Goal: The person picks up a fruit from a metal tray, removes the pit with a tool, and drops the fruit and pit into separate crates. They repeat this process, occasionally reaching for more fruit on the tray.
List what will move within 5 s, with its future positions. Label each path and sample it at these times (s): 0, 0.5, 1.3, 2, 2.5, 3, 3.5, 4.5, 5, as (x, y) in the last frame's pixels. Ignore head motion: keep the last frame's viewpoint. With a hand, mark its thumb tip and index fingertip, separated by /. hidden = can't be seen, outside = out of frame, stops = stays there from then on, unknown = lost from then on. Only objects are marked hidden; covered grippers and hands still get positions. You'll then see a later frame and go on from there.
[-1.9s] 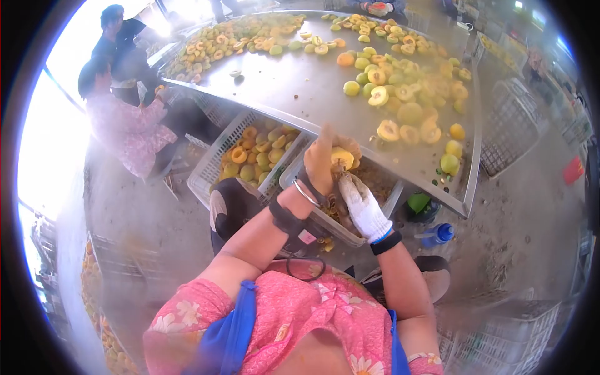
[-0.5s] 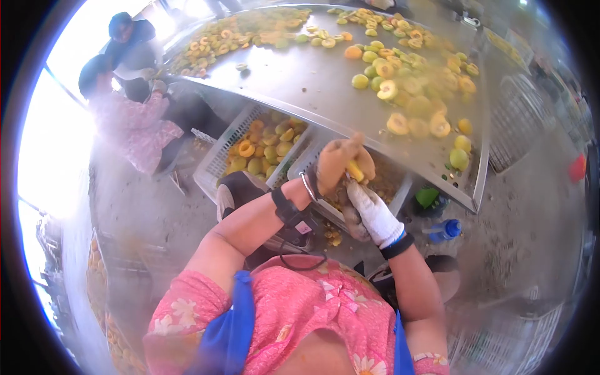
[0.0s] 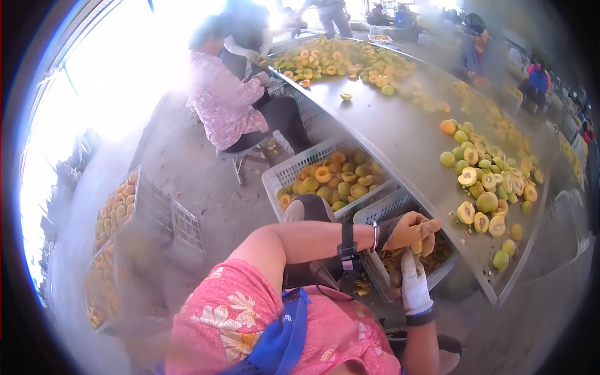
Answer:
metal pitting tool: hidden hidden (406, 241) (414, 237) (427, 242) (456, 250) (462, 247) (441, 236) (440, 238)
yellow peach half: (416, 247) (415, 247) (413, 235) (381, 196) hidden hidden hidden hidden hidden
yellow peach half: (466, 213) (466, 213) (466, 213) (466, 213) (466, 213) (466, 213) (467, 220) (444, 229) (447, 234)
small peach pit: hidden hidden (408, 238) (417, 231) (427, 231) hidden hidden hidden hidden
left hand: (439, 218)/(427, 248) (441, 223)/(423, 251) (417, 202)/(419, 225) (373, 167)/(385, 180) (422, 226)/(425, 228) (452, 217)/(453, 197) (465, 222)/(464, 212) (441, 219)/(449, 212) (441, 219)/(452, 218)
right hand: (408, 253)/(399, 265) (408, 250)/(398, 268) (413, 249)/(398, 258) (417, 242)/(402, 250) (420, 247)/(429, 243) (442, 252)/(456, 245) (453, 249)/(462, 241) (437, 247)/(437, 246) (434, 249)/(434, 245)

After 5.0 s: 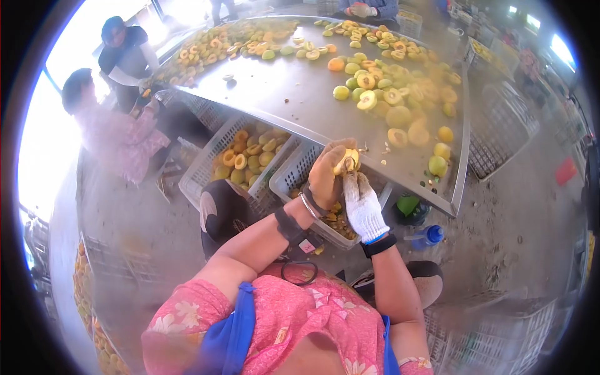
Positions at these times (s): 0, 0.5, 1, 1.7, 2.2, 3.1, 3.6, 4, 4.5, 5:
metal pitting tool: (350, 168) (349, 166) (342, 171) (337, 175) (334, 183) (353, 181) (379, 163) (381, 167) (359, 169) (355, 175)
yellow peach half: (347, 160) (346, 159) (343, 161) (340, 165) (339, 172) (278, 144) (244, 173) stops
yellow peach half: (397, 138) (397, 138) (397, 138) (397, 138) (397, 138) (397, 138) (397, 138) (396, 145) (345, 153) (346, 165)
left hand: (337, 148)/(352, 143) (340, 149)/(352, 143) (333, 140)/(350, 147) (328, 134)/(350, 152) (348, 144)/(350, 173) (265, 127)/(275, 128) (395, 133)/(393, 116) (394, 151)/(394, 140) (342, 139)/(353, 135) (341, 150)/(354, 149)
right hand: (347, 181)/(348, 177) (348, 175)/(346, 174) (341, 180)/(341, 180) (335, 186)/(330, 186) (333, 195)/(326, 194) (362, 180)/(347, 189) (386, 165)/(367, 174) (389, 166)/(371, 175) (355, 194)/(353, 173) (345, 184)/(350, 179)

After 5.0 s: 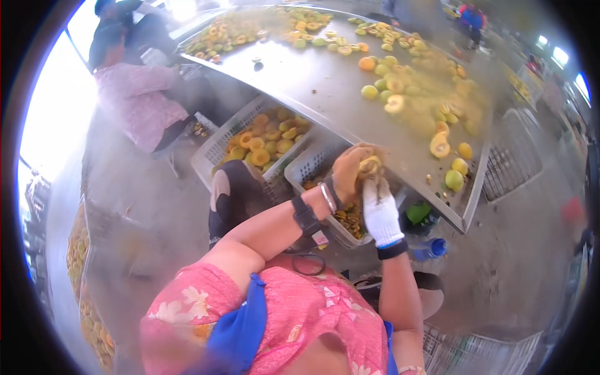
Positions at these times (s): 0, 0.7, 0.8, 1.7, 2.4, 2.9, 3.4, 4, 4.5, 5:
metal pitting tool: (377, 176) (357, 177) (358, 179) (355, 181) (354, 183) (350, 182) (351, 184) (346, 184) (342, 189) (341, 187)
yellow peach half: (370, 165) (360, 168) (363, 168) (361, 170) (361, 172) (355, 169) (356, 173) (352, 176) (351, 179) (347, 177)
left hand: (367, 149)/(380, 150) (361, 132)/(370, 161) (365, 135)/(370, 163) (359, 137)/(369, 164) (360, 140)/(370, 163) (356, 139)/(370, 149) (357, 139)/(372, 151) (362, 144)/(373, 167) (362, 150)/(373, 168) (355, 148)/(366, 171)
right hand: (367, 183)/(371, 179) (356, 188)/(352, 188) (355, 189)/(352, 185) (354, 188)/(345, 189) (353, 189)/(344, 195) (348, 190)/(338, 193) (351, 189)/(340, 199) (347, 193)/(338, 207) (340, 197)/(332, 201) (345, 192)/(335, 209)

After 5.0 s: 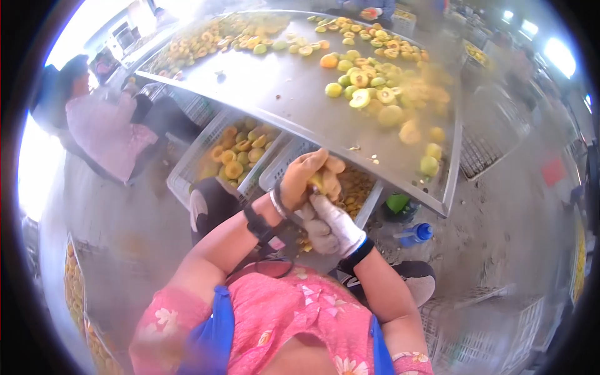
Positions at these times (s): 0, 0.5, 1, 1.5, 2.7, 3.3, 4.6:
metal pitting tool: (313, 192) (307, 181) hidden hidden hidden hidden hidden
yellow peach half: (317, 182) (301, 163) hidden hidden hidden hidden hidden
white crate of peach pits: (328, 189) (328, 189) (320, 186) (313, 184) stops
left hand: (321, 152)/(335, 172) (287, 135)/(304, 136) (211, 133)/(213, 123) (208, 140)/(212, 128) (267, 145)/(272, 129) (238, 127)/(224, 118) (257, 144)/(262, 126)
right hand: (317, 196)/(310, 214) (320, 185)/(305, 202) (321, 221)/(335, 218) (326, 212)/(336, 214) (351, 148)/(364, 137) stops

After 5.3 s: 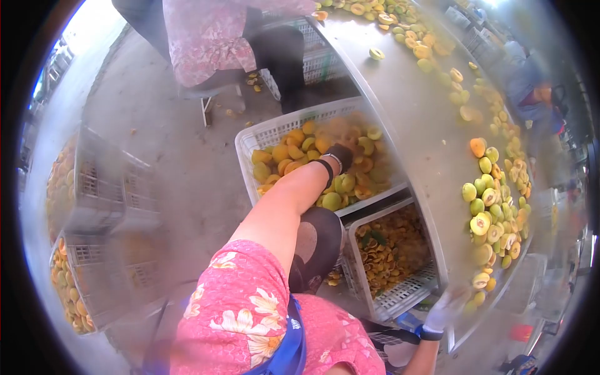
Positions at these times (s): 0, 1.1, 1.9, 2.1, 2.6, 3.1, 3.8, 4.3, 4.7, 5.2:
metal pitting tool: hidden (459, 289) (478, 295) (483, 296) (493, 299) hidden hidden (508, 222) (503, 250) (498, 226)
large yellow peach half: (480, 224) (480, 224) (480, 224) (480, 224) (480, 224) (480, 224) (480, 224) (435, 220) (434, 226) (434, 226)
heap of green and yellow peach halves: (495, 211) (495, 211) (495, 211) (495, 211) (495, 211) (482, 202) (477, 205) (470, 210) (468, 207) (473, 201)
left hand: (354, 167)/(358, 151) (351, 203)/(367, 190) (304, 205)/(311, 187) (290, 206)/(301, 190) (439, 175)/(444, 156) (436, 172)/(435, 163) (441, 172)/(436, 167) (441, 171)/(441, 161) (443, 170)/(441, 156) (442, 169)/(441, 155)
right hand: (454, 288)/(465, 284) (453, 289)/(465, 282) (430, 296)/(439, 293) (377, 302)/(385, 297) (491, 301)/(490, 295) (517, 255)/(517, 257) (509, 231)/(510, 228) (505, 227)/(505, 223) (504, 247)/(503, 249) (498, 226)/(496, 227)

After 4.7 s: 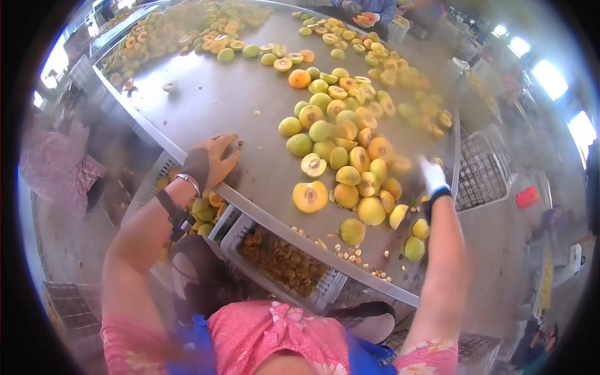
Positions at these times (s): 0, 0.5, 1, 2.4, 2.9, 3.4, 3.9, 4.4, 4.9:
metal pitting tool: (419, 159) (379, 145) (427, 158) (425, 249) (333, 327) (281, 328) (275, 324) (273, 316) (260, 335)
large yellow peach half: (310, 196) (310, 196) (310, 196) (303, 181) (314, 196) (275, 258) (285, 262) (283, 266) (277, 274)
left hand: (235, 151)/(234, 137) (234, 151)/(234, 136) (231, 153)/(231, 144) (290, 205)/(283, 180) (297, 240)/(295, 211) (253, 324)/(249, 300) (255, 321)/(270, 299) (244, 312)/(269, 306) (237, 313)/(271, 323)
right hand: (417, 156)/(420, 158) (374, 146)/(380, 147) (427, 162)/(432, 158) (413, 259)/(416, 246) (324, 339)/(325, 326) (280, 341)/(282, 331) (275, 340)/(282, 327) (271, 332)/(277, 318) (261, 345)/(257, 341)

